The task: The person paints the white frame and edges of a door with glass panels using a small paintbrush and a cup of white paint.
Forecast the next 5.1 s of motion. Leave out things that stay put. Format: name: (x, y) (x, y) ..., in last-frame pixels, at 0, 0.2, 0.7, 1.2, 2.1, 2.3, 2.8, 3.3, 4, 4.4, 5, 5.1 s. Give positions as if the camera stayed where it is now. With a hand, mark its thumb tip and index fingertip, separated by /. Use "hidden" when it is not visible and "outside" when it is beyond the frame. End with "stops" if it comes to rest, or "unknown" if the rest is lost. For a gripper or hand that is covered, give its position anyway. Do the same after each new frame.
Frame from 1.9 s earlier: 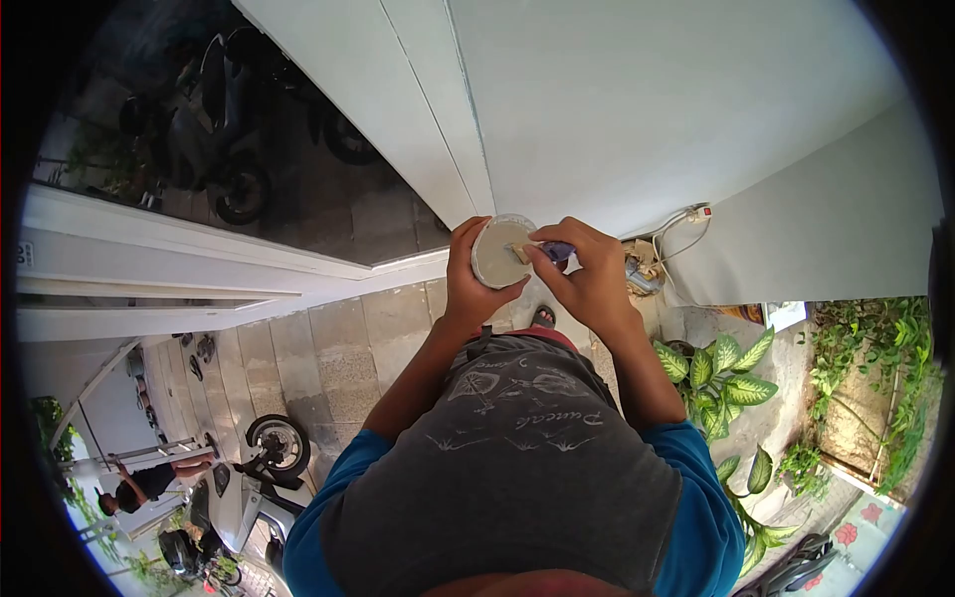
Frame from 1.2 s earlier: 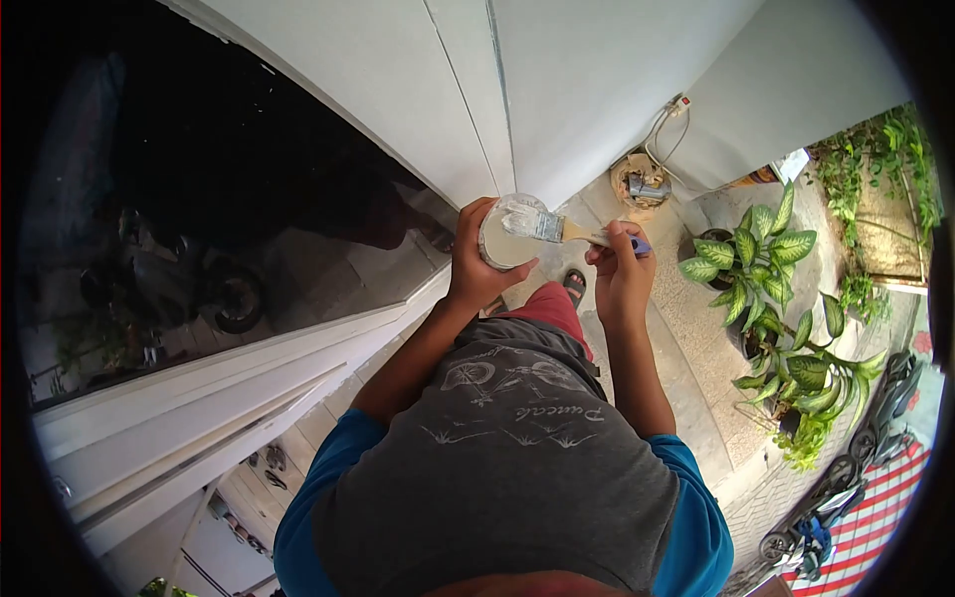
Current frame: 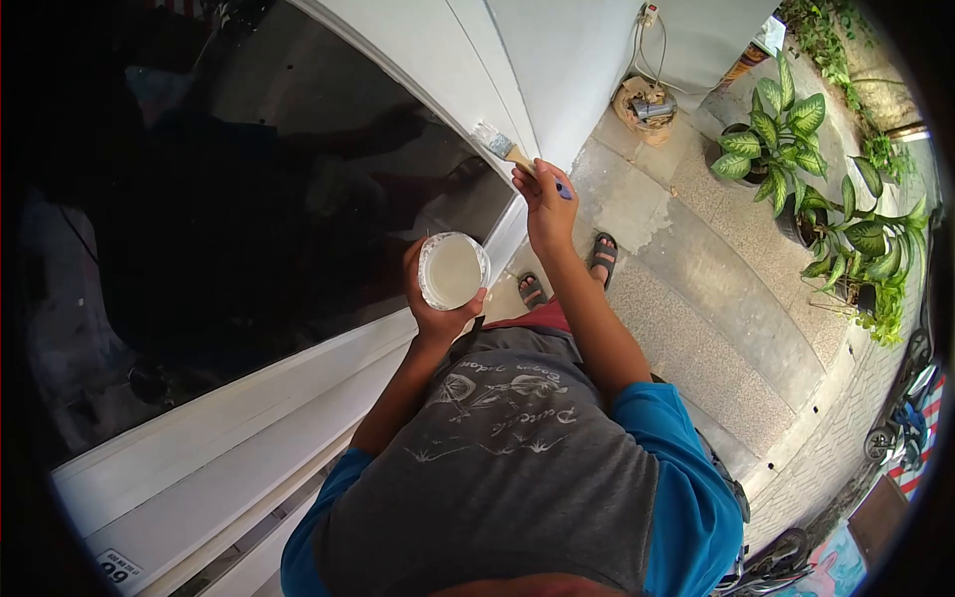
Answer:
small plastic paint cup: (454, 272) (442, 278) (436, 288) (430, 293) (428, 298) (427, 297) (424, 297) stops
small paintbrush with purple-tipped handle: (521, 160) (527, 174) (516, 152) (497, 125) (523, 172) (515, 160) (525, 164) (500, 121) (478, 106) (530, 187) stops
left hand: (482, 293)/(430, 244) (472, 301)/(420, 249) (465, 311)/(416, 259) (460, 316)/(414, 265) (458, 323)/(412, 272) (457, 320)/(410, 269) (455, 320)/(403, 267) stops
right hand: (544, 164)/(535, 162) (540, 169)/(535, 170) (533, 152)/(526, 152) (522, 137)/(515, 134) (533, 167)/(528, 171) (525, 152)/(520, 158) (539, 162)/(533, 163) (532, 132)/(522, 128) (521, 116)/(506, 113) (539, 179)/(535, 181) stops

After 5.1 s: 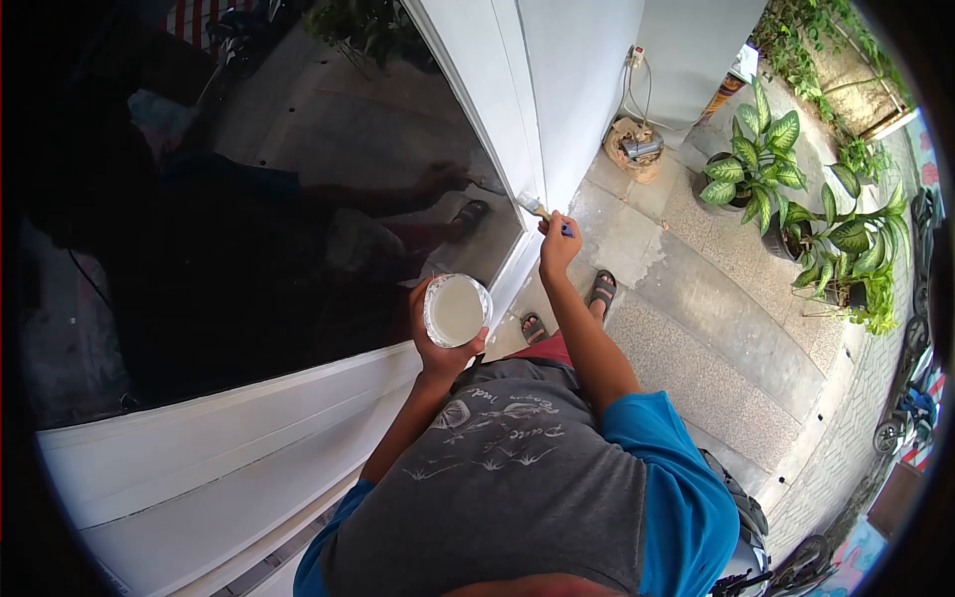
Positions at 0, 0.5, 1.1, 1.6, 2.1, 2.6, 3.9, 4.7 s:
small paintbrush with purple-tipped handle: (545, 215) (532, 145) (544, 129) (546, 195) (546, 179) (531, 128) (535, 193) (537, 180)
right hand: (554, 207)/(548, 210) (560, 148)/(548, 148) (569, 129)/(556, 130) (555, 188)/(550, 190) (563, 180)/(553, 177) (565, 137)/(550, 135) (549, 189)/(541, 191) (554, 177)/(544, 180)

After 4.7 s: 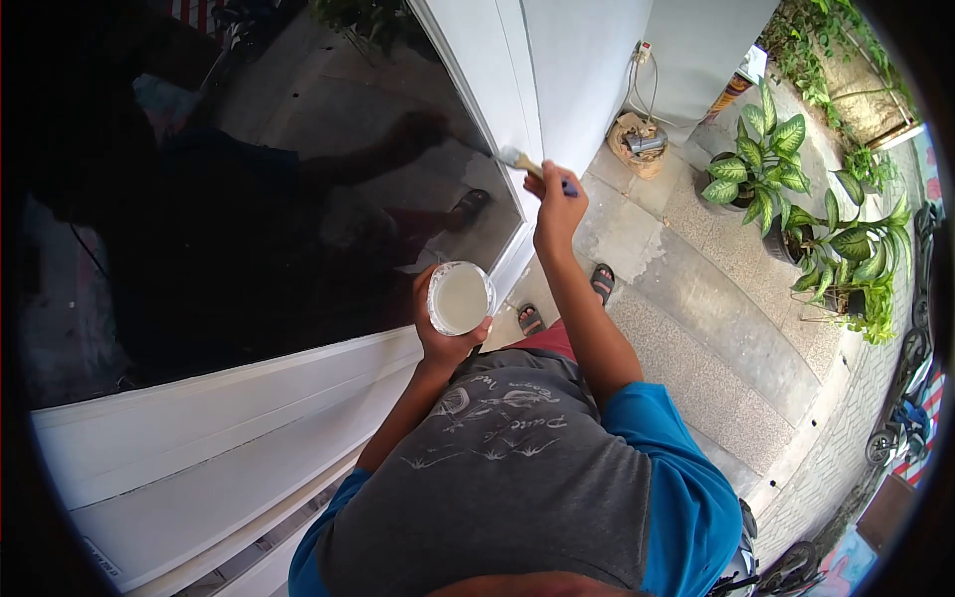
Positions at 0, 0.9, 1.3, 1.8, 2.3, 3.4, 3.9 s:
small plastic paint cup: (460, 298) (460, 297) (458, 296) (465, 299) (466, 295) (563, 283) (510, 426)
small paintbrush with purple-tipped handle: (536, 170) (536, 102) (544, 200) (538, 153) (571, 194) (555, 149) (450, 340)
left hand: (488, 321)/(444, 272) (489, 321)/(446, 271) (487, 319)/(443, 270) (492, 322)/(445, 270) (497, 317)/(449, 269) (598, 289)/(524, 277) (547, 405)/(479, 437)
right hand: (553, 167)/(543, 170) (569, 110)/(552, 109) (557, 190)/(550, 192) (562, 155)/(551, 153) (586, 190)/(580, 194) (584, 116)/(575, 120) (449, 297)/(444, 299)

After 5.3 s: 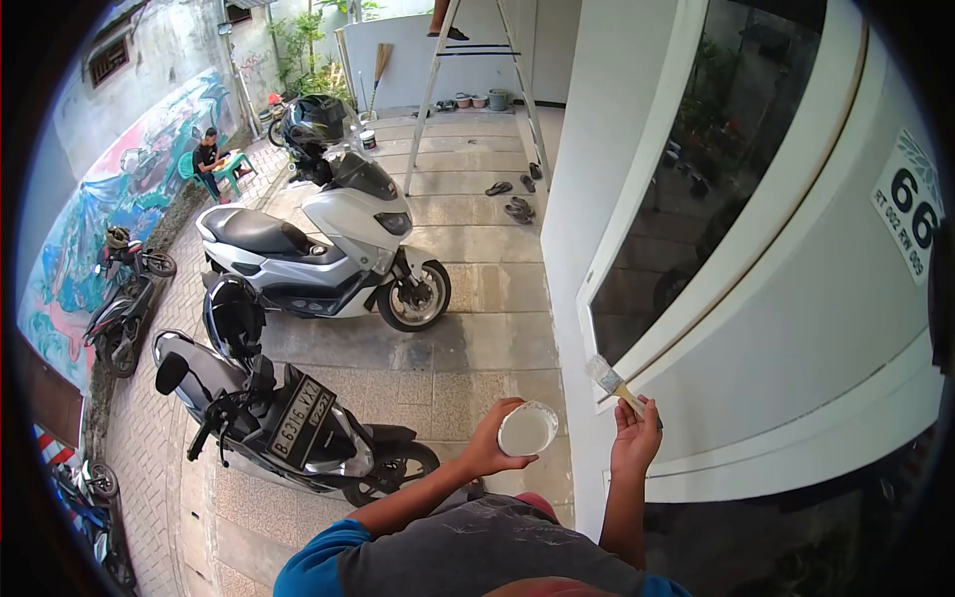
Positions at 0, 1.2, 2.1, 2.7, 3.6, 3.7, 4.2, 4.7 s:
small plastic paint cup: hidden (514, 200) (488, 124) (491, 105) (512, 89) (512, 87) (499, 89) (499, 95)
small paintbrush with purple-tipped handle: (624, 393) (570, 173) (535, 121) (531, 99) (539, 93) (537, 90) (525, 89) (523, 97)
right hand: (654, 401)/(641, 397) (589, 170)/(582, 175) (548, 116)/(543, 122) (542, 95)/(538, 100) (550, 90)/(546, 94) (548, 87)/(544, 91) (537, 87)/(532, 91) (536, 94)/(531, 98)

